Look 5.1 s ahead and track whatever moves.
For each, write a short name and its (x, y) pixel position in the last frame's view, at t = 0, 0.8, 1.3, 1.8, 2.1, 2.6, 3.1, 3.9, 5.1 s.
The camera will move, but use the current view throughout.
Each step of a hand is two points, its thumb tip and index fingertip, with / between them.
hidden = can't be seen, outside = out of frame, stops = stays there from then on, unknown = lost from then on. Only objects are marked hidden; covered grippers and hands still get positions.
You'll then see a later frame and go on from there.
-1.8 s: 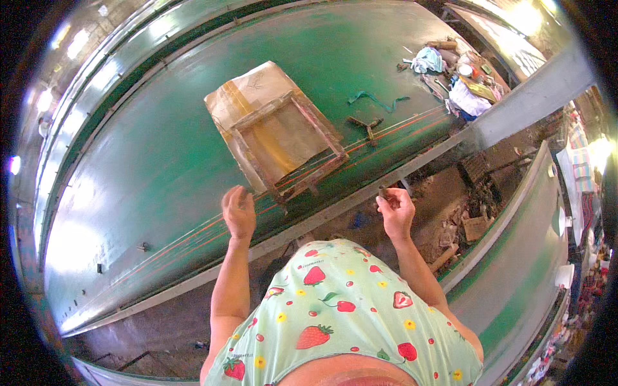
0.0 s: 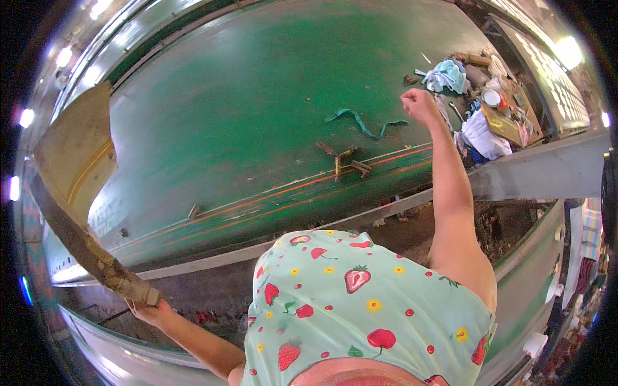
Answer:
wooden screen frame with taped cardboard: (77, 207) (79, 200) (73, 212) (79, 216) (83, 224) (82, 207) (84, 213) (80, 239) (102, 359)
Y-shaped socket wrench: (338, 157) (338, 157) (338, 157) (338, 157) (338, 157) (338, 157) (338, 157) (338, 157) (272, 148)
left hand: (132, 290)/(124, 281) (133, 296)/(129, 284) (134, 290)/(129, 289) (134, 307)/(124, 308) (128, 302)/(127, 291) (128, 288)/(122, 274) (128, 296)/(123, 281) (127, 313)/(123, 299) (151, 366)/(150, 363)
right hand: (394, 107)/(396, 105) (505, 95)/(506, 93) (387, 97)/(391, 88) (383, 85)/(394, 75) (420, 98)/(434, 89) (421, 105)/(434, 99) (399, 112)/(405, 99) (393, 103)/(399, 90) (281, 150)/(274, 144)

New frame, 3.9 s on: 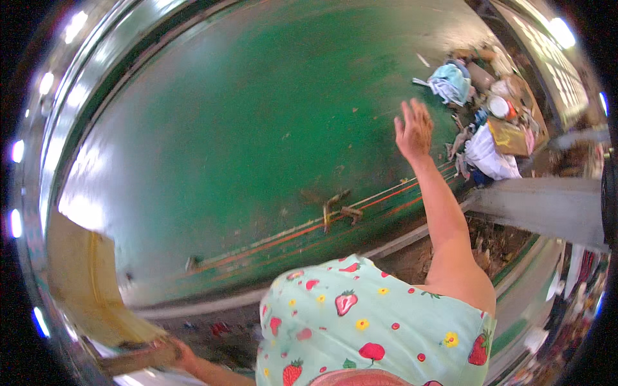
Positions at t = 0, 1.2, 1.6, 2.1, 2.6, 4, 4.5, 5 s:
wooden screen frame with taped cardboard: (95, 301) outside outside outside outside (97, 355) (85, 343) (85, 341)
Y-shaped socket wrench: (325, 205) (264, 195) (157, 247) (100, 261) (92, 317) (74, 303) (69, 285) (72, 298)
left hand: (153, 355)/(147, 343) outside outside outside outside (103, 356)/(105, 360) (90, 346)/(91, 350) (89, 344)/(91, 348)
right hand: (398, 120)/(405, 105) (279, 187)/(272, 183) (163, 237)/(157, 237) (100, 259)/(98, 257) (94, 315)/(94, 316) (75, 304)/(75, 303) (69, 285)/(69, 285) (72, 299)/(72, 298)

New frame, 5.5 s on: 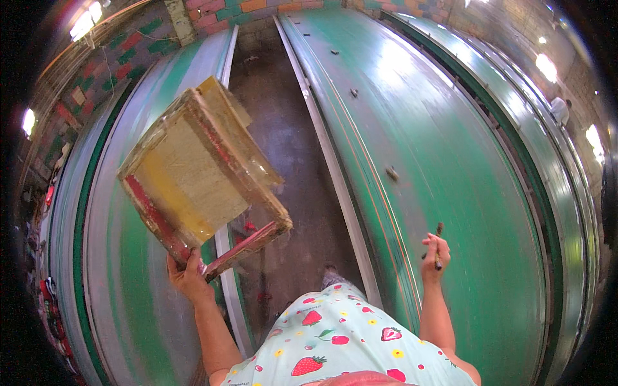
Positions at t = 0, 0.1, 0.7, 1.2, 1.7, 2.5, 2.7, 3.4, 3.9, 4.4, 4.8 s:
wooden screen frame with taped cardboard: (198, 176) (200, 174) (191, 175) (194, 172) (190, 168) (187, 159) (186, 157) (261, 168) (326, 289) (330, 289) (326, 285)
Y-shaped socket wrench: (436, 246) (446, 243) (383, 184) (384, 167) (361, 142) (331, 160) (339, 167) (412, 312) stops
small metal stopper clamp: (297, 23) (297, 23) (297, 23) (297, 23) (297, 23) (297, 23) (297, 23) (267, 263) outside hidden outside
left hand: (194, 250)/(179, 241) (195, 246)/(180, 237) (199, 244)/(180, 240) (211, 235)/(195, 235) (203, 235)/(187, 240) (192, 222)/(181, 223) (188, 220)/(177, 221) (231, 211)/(223, 201) (293, 331)/(282, 316) (286, 329)/(279, 311) (279, 326)/(273, 310)
right hand: (434, 238)/(429, 236) (443, 236)/(439, 231) (379, 182)/(375, 174) (380, 164)/(374, 158) (358, 145)/(353, 138) (330, 159)/(321, 155) (344, 165)/(333, 154) (325, 247)/(333, 240) (390, 356)/(397, 350) (383, 364)/(389, 359) (375, 372)/(383, 369)

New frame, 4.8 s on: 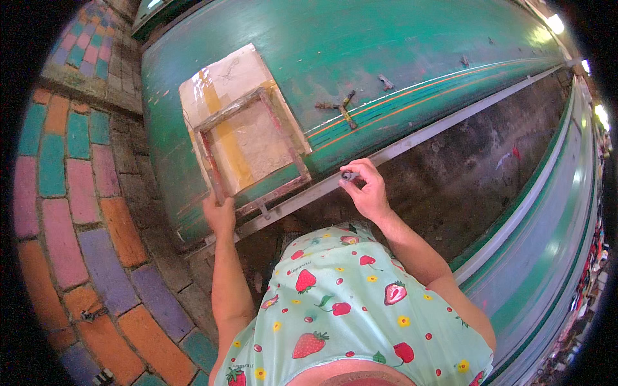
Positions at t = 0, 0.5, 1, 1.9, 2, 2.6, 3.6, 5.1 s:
wooden screen frame with taped cardboard: (244, 133) (245, 132) (227, 133) stops
Y-shaped socket wrench: (341, 107) (341, 107) (341, 107) (341, 107) (341, 107) (341, 107) (341, 107) (293, 215)
small metal stopper clamp: (348, 176) (312, 181) (250, 211) (252, 203) (251, 206) (260, 212) hidden hidden
left hand: (229, 199)/(217, 189) (233, 192)/(222, 187) (226, 316)/(225, 314) (196, 210)/(189, 197) (216, 207)/(209, 191) (268, 199)/(275, 186) (261, 195)/(265, 187) (256, 192)/(265, 184)
right hand: (341, 182)/(343, 169) (315, 186)/(311, 170) (291, 197)/(287, 184) (276, 197)/(272, 184) (277, 200)/(273, 187) (280, 206)/(286, 198) (276, 198)/(281, 202) (288, 215)/(288, 200)

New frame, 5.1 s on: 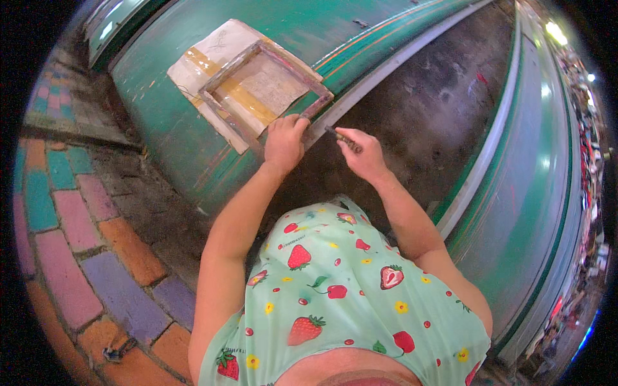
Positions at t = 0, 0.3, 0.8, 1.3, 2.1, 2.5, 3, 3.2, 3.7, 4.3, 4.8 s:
Y-shaped socket wrench: (346, 141) (340, 164) (331, 153) (324, 154) (335, 156) (336, 152) (359, 144) (375, 152) (338, 153) (326, 150) (325, 150)
left hand: (297, 137)/(306, 123) (299, 132)/(306, 120) (296, 139)/(306, 120) (299, 137)/(304, 125) (301, 146)/(304, 134) (298, 142)/(303, 125) (250, 140)/(232, 137) (256, 139)/(240, 141) (258, 139)/(243, 141) (259, 140)/(239, 133) (293, 138)/(301, 120)
right hand: (341, 142)/(338, 127) (341, 167)/(341, 142) (332, 158)/(334, 151) (324, 154)/(323, 144) (320, 157)/(319, 161) (324, 154)/(321, 158) (338, 139)/(334, 128) (335, 163)/(339, 147) (316, 159)/(326, 155) (317, 159)/(311, 155) (323, 152)/(323, 144)

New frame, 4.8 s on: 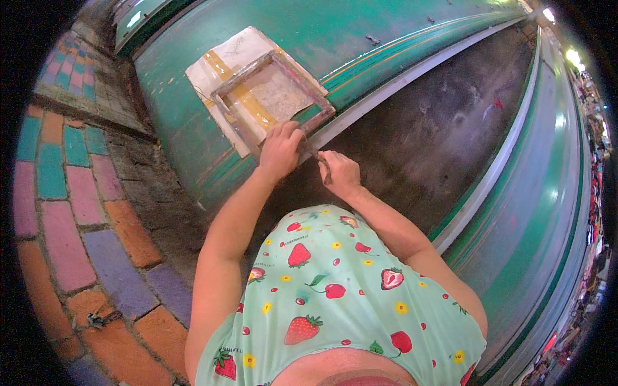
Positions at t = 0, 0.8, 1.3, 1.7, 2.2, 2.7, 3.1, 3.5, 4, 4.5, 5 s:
wooden screen frame with taped cardboard: (261, 95) (261, 95) (261, 95) (259, 96) (255, 101) (264, 80) stops
Y-shaped socket wrench: (322, 162) (330, 168) (330, 160) (381, 143) (398, 62) (353, 46) (371, 37) (364, 34) stops
small metal stopper clamp: (372, 40) (372, 40) (372, 40) (372, 40) (372, 40) (372, 40) (372, 40) (334, 59) (348, 46) (334, 102) (330, 117)
left hand: (294, 148)/(303, 132) (298, 155)/(304, 141) (297, 159)/(303, 137) (258, 150)/(233, 145) (246, 162)/(226, 148) (276, 145)/(247, 133) (288, 134)/(260, 125) (278, 147)/(248, 135) (280, 141)/(247, 133) (283, 137)/(252, 129) (275, 139)/(254, 124)
right hand: (321, 164)/(322, 156) (320, 162)/(319, 177) (323, 157)/(322, 170) (370, 141)/(368, 131) (386, 68)/(388, 66) (353, 61)/(351, 53) (367, 46)/(368, 42) (339, 57)/(335, 48) (343, 52)/(346, 44) (337, 111)/(326, 95) (338, 121)/(325, 111)

